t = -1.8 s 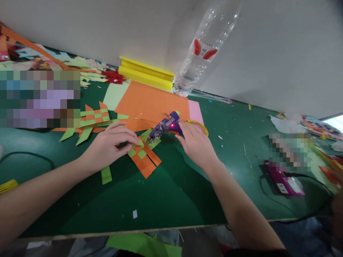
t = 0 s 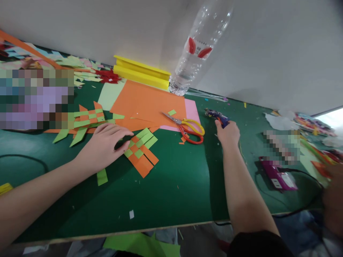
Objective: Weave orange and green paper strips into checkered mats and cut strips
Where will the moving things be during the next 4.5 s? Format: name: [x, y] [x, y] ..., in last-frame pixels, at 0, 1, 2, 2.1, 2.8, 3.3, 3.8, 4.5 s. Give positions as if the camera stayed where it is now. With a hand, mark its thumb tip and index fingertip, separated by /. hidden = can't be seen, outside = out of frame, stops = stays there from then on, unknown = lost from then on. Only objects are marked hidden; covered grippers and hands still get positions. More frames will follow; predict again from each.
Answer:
red and yellow scissors: [185, 126] [186, 126] [180, 141] [180, 139] [178, 142] [178, 144] [174, 143] [186, 123]
left hand: [128, 141]/[132, 138] [131, 144]/[134, 141] [135, 148]/[135, 141] [135, 148]/[135, 141] [134, 148]/[134, 141] [135, 148]/[134, 141] [135, 148]/[134, 142] [138, 152]/[133, 138]
right hand: [216, 121]/[225, 122] [189, 132]/[189, 124] [188, 148]/[183, 138] [187, 147]/[182, 136] [187, 150]/[181, 139] [188, 152]/[179, 142] [185, 151]/[177, 140] [194, 122]/[193, 116]

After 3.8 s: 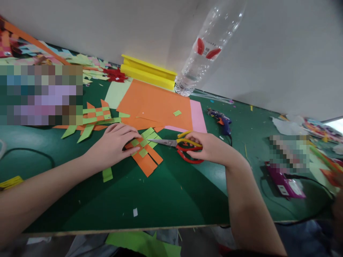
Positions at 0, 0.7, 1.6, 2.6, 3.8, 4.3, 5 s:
red and yellow scissors: [179, 144] [192, 124] stops
orange and green woven paper mat: [143, 147] [143, 147] [142, 143] [145, 140] [147, 152] [147, 132] [143, 129]
left hand: [140, 147]/[139, 141] [143, 151]/[138, 137] [140, 142]/[135, 136] [140, 145]/[139, 143] [138, 154]/[142, 163] [136, 142]/[135, 133] [135, 138]/[134, 135]
right hand: [190, 153]/[182, 141] [200, 124]/[199, 117] [174, 139]/[169, 132] [153, 130]/[153, 123] [148, 153]/[147, 155] [152, 130]/[154, 131] [147, 134]/[148, 135]

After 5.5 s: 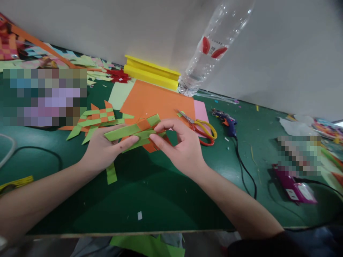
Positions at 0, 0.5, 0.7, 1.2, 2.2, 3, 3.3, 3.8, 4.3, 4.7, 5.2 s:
orange and green woven paper mat: [148, 131] [150, 132] [149, 132] [150, 134] [157, 141] [153, 145] [155, 142] [154, 144] stops
left hand: [138, 137]/[138, 136] [139, 136]/[134, 126] [141, 136]/[136, 127] [140, 134]/[134, 121] [144, 138]/[142, 140] [146, 147]/[145, 146] [145, 143]/[144, 141] [145, 142]/[141, 136] [145, 143]/[137, 134] [147, 143]/[140, 132] [147, 145]/[135, 134]
right hand: [152, 136]/[156, 136] [154, 132]/[164, 121] [153, 134]/[159, 122] [153, 135]/[154, 130] [162, 142]/[162, 138] [157, 148]/[158, 144] [159, 145]/[158, 143] [158, 146]/[157, 142] [156, 148]/[155, 147] stops

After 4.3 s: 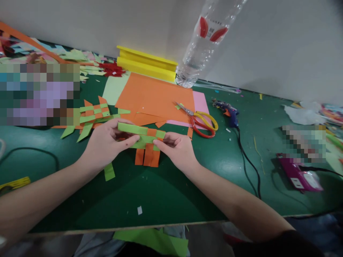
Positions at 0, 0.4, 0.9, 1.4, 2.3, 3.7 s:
orange and green woven paper mat: [149, 140] [151, 137] [149, 139] [148, 140] [153, 130] [130, 127]
left hand: [141, 137]/[133, 129] [143, 138]/[136, 126] [143, 140]/[131, 129] [142, 138]/[133, 132] [128, 120]/[138, 123] [129, 124]/[125, 128]
right hand: [153, 142]/[153, 141] [155, 141]/[155, 140] [154, 142]/[153, 141] [153, 142]/[153, 137] [160, 135]/[160, 130] [199, 105]/[194, 122]

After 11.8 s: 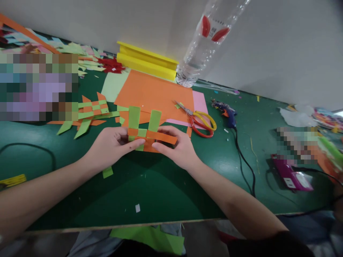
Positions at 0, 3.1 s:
left hand: [144, 141]/[139, 145] [142, 141]/[130, 150]
right hand: [153, 145]/[156, 137] [155, 142]/[160, 131]

